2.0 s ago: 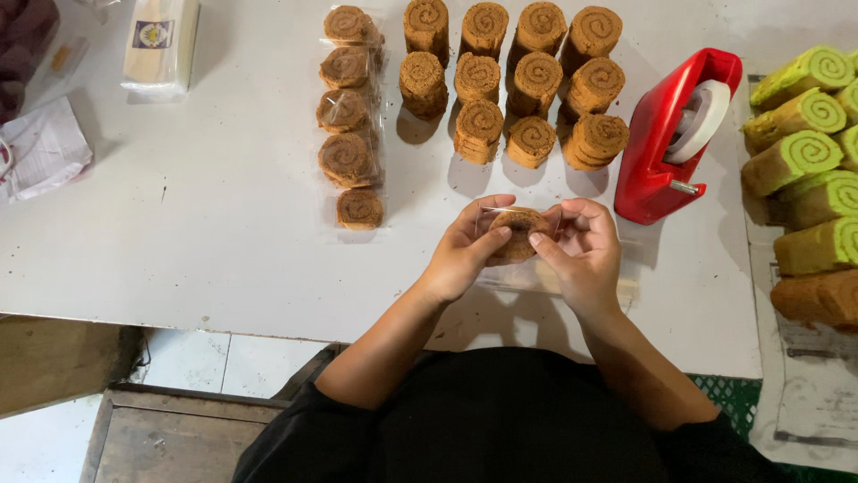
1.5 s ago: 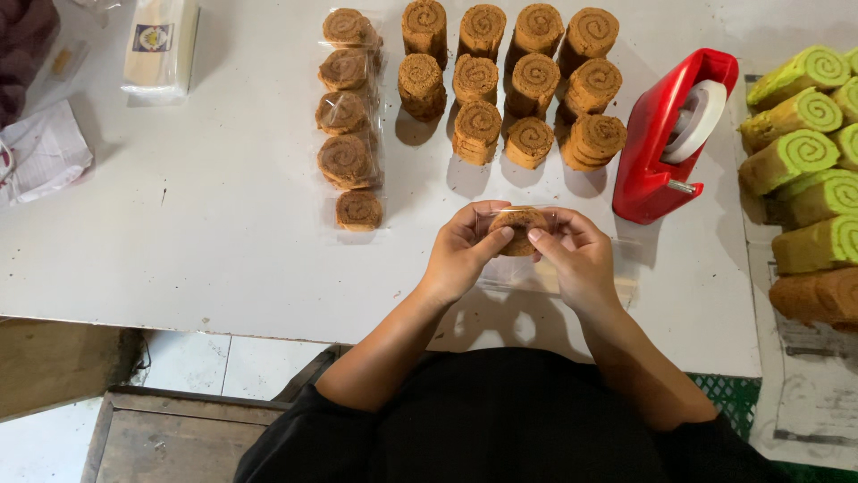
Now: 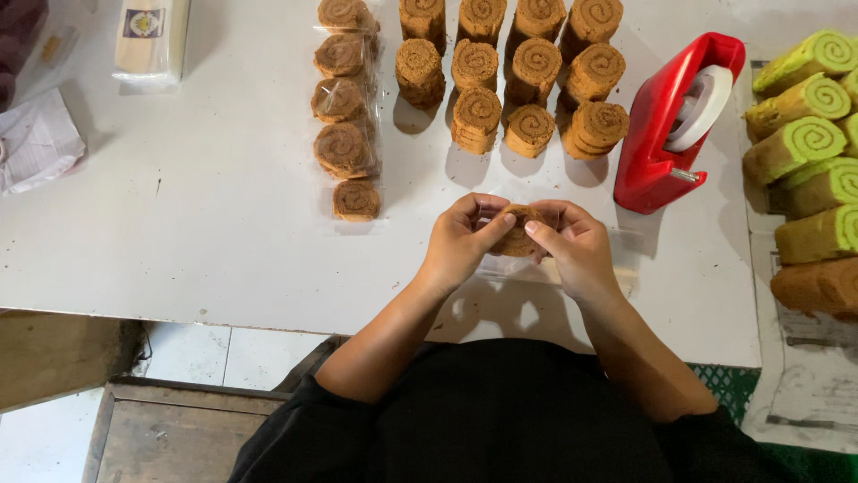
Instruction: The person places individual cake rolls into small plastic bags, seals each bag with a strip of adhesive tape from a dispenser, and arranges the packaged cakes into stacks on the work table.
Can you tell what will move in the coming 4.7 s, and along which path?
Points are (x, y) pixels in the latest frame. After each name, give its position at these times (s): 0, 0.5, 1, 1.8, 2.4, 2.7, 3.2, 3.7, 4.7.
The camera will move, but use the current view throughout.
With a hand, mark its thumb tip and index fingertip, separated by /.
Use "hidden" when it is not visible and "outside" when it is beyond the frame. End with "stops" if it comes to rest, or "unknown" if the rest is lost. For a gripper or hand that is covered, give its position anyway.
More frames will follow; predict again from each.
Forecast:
brown cake roll slice in clear wrapper: (516, 231) (524, 221) (528, 227) (537, 224) (531, 228) (528, 234) (526, 234) (518, 235) (364, 195)
strip of clear tape: hidden hidden hidden (682, 187) (603, 220) (557, 238) (544, 233) hidden hidden
left hand: (512, 215)/(505, 206) (531, 225)/(514, 194) (537, 222)/(525, 203) (547, 217)/(542, 210) (550, 222)/(543, 209) (535, 229)/(530, 212) (537, 234)/(529, 212) (526, 230)/(525, 213) (343, 207)/(339, 207)
right hand: (527, 226)/(536, 204) (544, 218)/(551, 210) (712, 182)/(724, 178) (678, 189)/(671, 202) (616, 216)/(615, 220) (563, 240)/(565, 203) (554, 237)/(560, 205) (543, 230)/(549, 220) (386, 188)/(397, 191)

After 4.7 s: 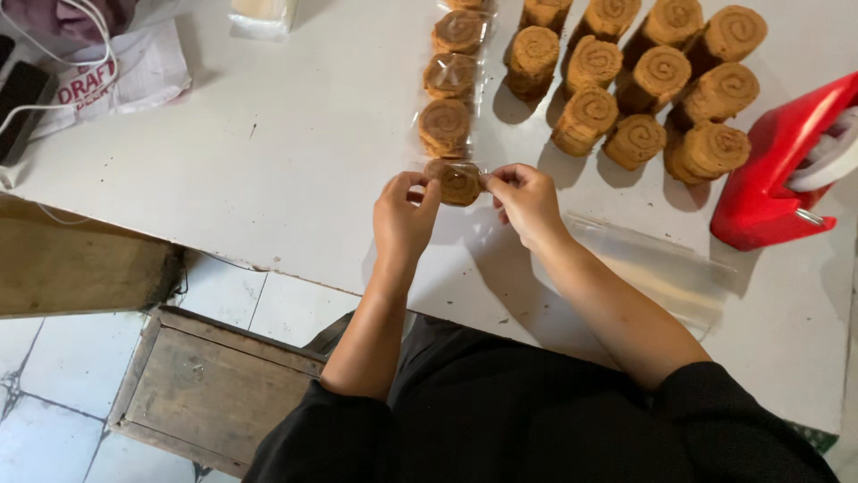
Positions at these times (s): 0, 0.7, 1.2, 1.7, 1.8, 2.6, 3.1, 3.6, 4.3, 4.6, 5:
brown cake roll slice: (639, 137) (639, 137) (639, 137) (639, 137) (639, 137) (639, 137) (640, 140) (639, 141) (606, 217) (606, 217) (596, 218)
clear plastic bag: hidden hidden (618, 247) (619, 246) (617, 252) (568, 189) (559, 173) (558, 175) (584, 228) (590, 228) (591, 226)
left hand: (438, 188)/(432, 187) (494, 187)/(490, 175) (583, 217)/(582, 205) (602, 226)/(600, 220) (594, 223)/(590, 218) (554, 208)/(572, 190) (551, 204)/(564, 202) (551, 202)/(558, 200) (562, 206)/(589, 187) (568, 202)/(597, 185) (584, 212)/(592, 196)
right hand: (483, 177)/(492, 182) (605, 229)/(616, 209) (632, 242)/(647, 232) (629, 251)/(631, 241) (648, 238)/(647, 230) (617, 149)/(662, 112) (620, 157)/(668, 107) (623, 153)/(667, 111) (601, 238)/(634, 182) (595, 239)/(629, 188) (625, 244)/(658, 188)

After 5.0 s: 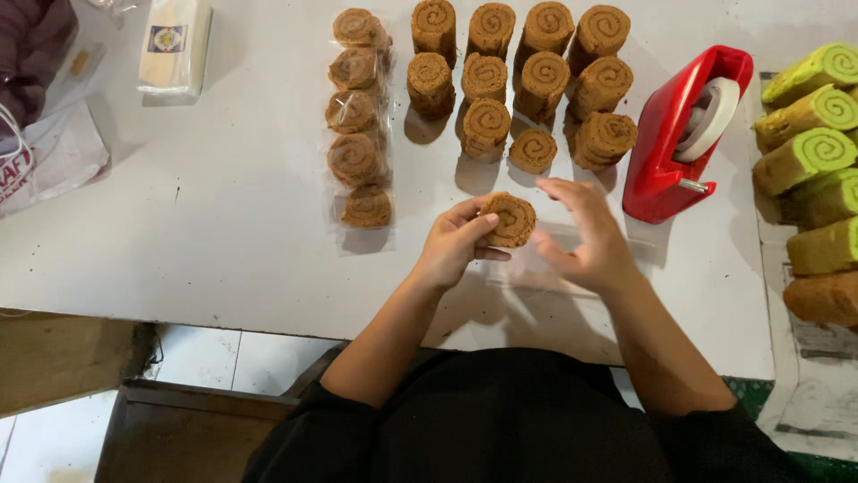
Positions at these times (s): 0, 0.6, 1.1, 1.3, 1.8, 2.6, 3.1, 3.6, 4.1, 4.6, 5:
brown cake roll slice: (507, 220) (508, 221) (506, 226) (503, 226) (507, 237) (511, 239) (512, 239) (516, 243) (518, 238) (520, 249) (521, 249)
clear plastic bag: (504, 228) (508, 229) (506, 234) (506, 235) (510, 242) (513, 243) (515, 243) (517, 245) (518, 241) (521, 246) (522, 249)
left hand: (493, 216)/(500, 200) (496, 215)/(509, 195) (494, 208)/(511, 198) (499, 216)/(512, 198) (496, 210)/(523, 207) (510, 244)/(524, 212) (513, 246)/(525, 213) (517, 250)/(529, 211) (520, 232)/(519, 219) (521, 239)/(524, 227) (521, 237)/(528, 227)
right hand: (528, 242)/(542, 185) (544, 251)/(536, 242) (525, 263)/(528, 251) (530, 262)/(529, 263) (525, 237)/(539, 237) (531, 234)/(536, 232) (539, 231)/(540, 230) (532, 238)/(545, 215) (536, 232)/(548, 217) (537, 229)/(540, 225) (539, 251)/(534, 251)

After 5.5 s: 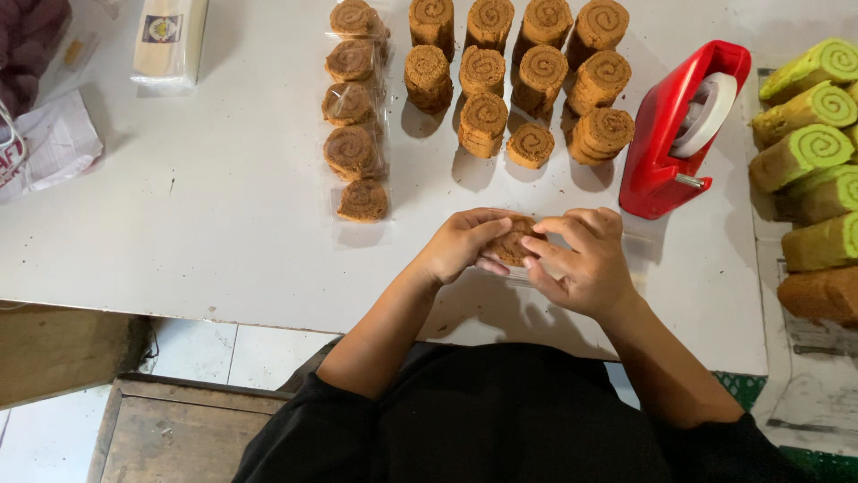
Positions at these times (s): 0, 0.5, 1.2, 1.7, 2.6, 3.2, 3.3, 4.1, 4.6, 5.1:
brown cake roll slice: (515, 240) (516, 237) (520, 236) (524, 230) (526, 233) (520, 213) (518, 210) (528, 212) stops
clear plastic bag: (516, 241) (516, 240) (520, 237) (524, 231) (526, 233) (523, 217) stops
left hand: (510, 224)/(520, 219) (507, 221)/(519, 214) (504, 228)/(521, 214) (486, 232)/(499, 200) (491, 232)/(525, 204) (509, 218)/(513, 190) (506, 214)/(508, 187) (527, 238)/(506, 194) (494, 212)/(502, 182) (507, 221)/(503, 186)
right hand: (529, 249)/(524, 245) (523, 258)/(523, 245) (521, 259)/(520, 245) (526, 256)/(525, 240) (529, 258)/(528, 248) (549, 241)/(567, 217) (543, 237)/(556, 211) (550, 212)/(555, 204) (552, 210)/(555, 201) (545, 210)/(548, 200)

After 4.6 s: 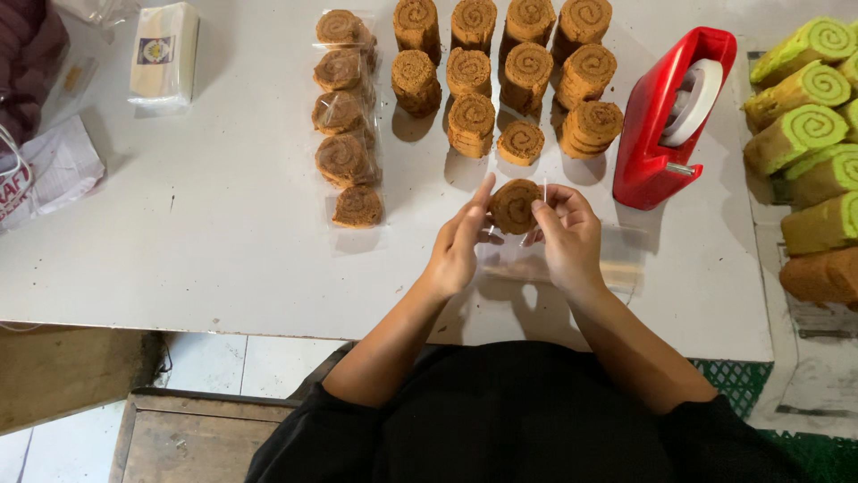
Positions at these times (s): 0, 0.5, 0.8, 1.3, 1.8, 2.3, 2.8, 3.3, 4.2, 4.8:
left hand: (480, 208)/(488, 178) (496, 217)/(490, 182) (497, 223)/(488, 179) (492, 224)/(481, 179) (499, 215)/(487, 189) (498, 214)/(486, 194) (502, 216)/(487, 195) (505, 220)/(490, 196) (471, 198)/(486, 199) (504, 214)/(497, 207)
right hand: (540, 203)/(543, 193) (533, 204)/(536, 193) (533, 202)/(547, 192) (521, 209)/(536, 203) (521, 213)/(533, 207) (520, 214)/(527, 211) (522, 206)/(523, 200) (524, 206)/(524, 200) (515, 222)/(517, 215) (514, 220)/(516, 214)

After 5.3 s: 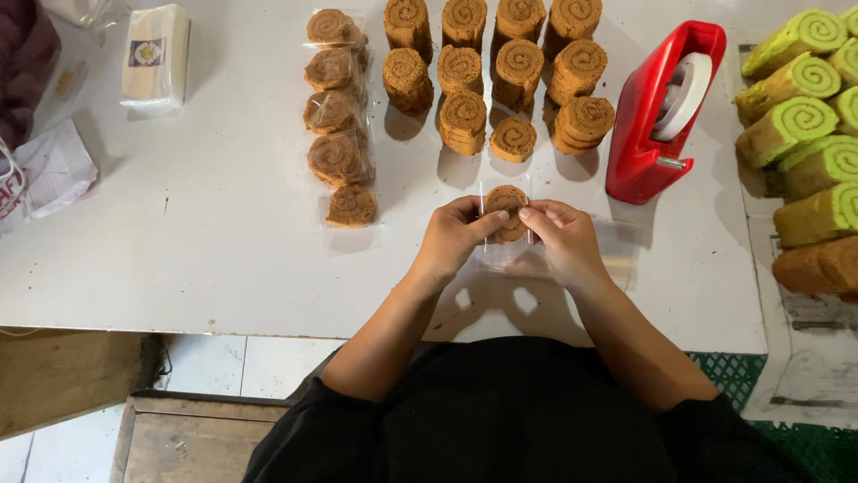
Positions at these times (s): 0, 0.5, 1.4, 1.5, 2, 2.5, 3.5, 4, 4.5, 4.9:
brown cake roll slice: (505, 213) (503, 213) (501, 215) (501, 214) (553, 215) (550, 215) (518, 215) (515, 216) (508, 216) (507, 215)
clear plastic bag: (505, 212) (503, 212) (501, 214) (501, 213) (554, 218) (549, 218) (518, 214) (515, 216) (508, 216) (507, 215)
strip of clear tape: hidden hidden hidden hidden hidden (676, 164) (533, 222) (525, 216) (520, 219) hidden
left hand: (507, 216)/(499, 211) (509, 215)/(501, 210) (506, 215)/(497, 214) (506, 215)/(497, 214) (559, 214)/(549, 212) (554, 210)/(544, 208) (516, 219)/(506, 213) (520, 225)/(510, 213) (517, 222)/(506, 212) (511, 214)/(506, 212)
right hand: (522, 214)/(522, 212) (521, 217)/(517, 213) (519, 216)/(517, 212) (519, 216)/(517, 212) (703, 162)/(701, 158) (667, 168)/(670, 175) (538, 225)/(547, 230) (528, 216)/(551, 231) (531, 216)/(550, 215) (529, 223)/(537, 209)

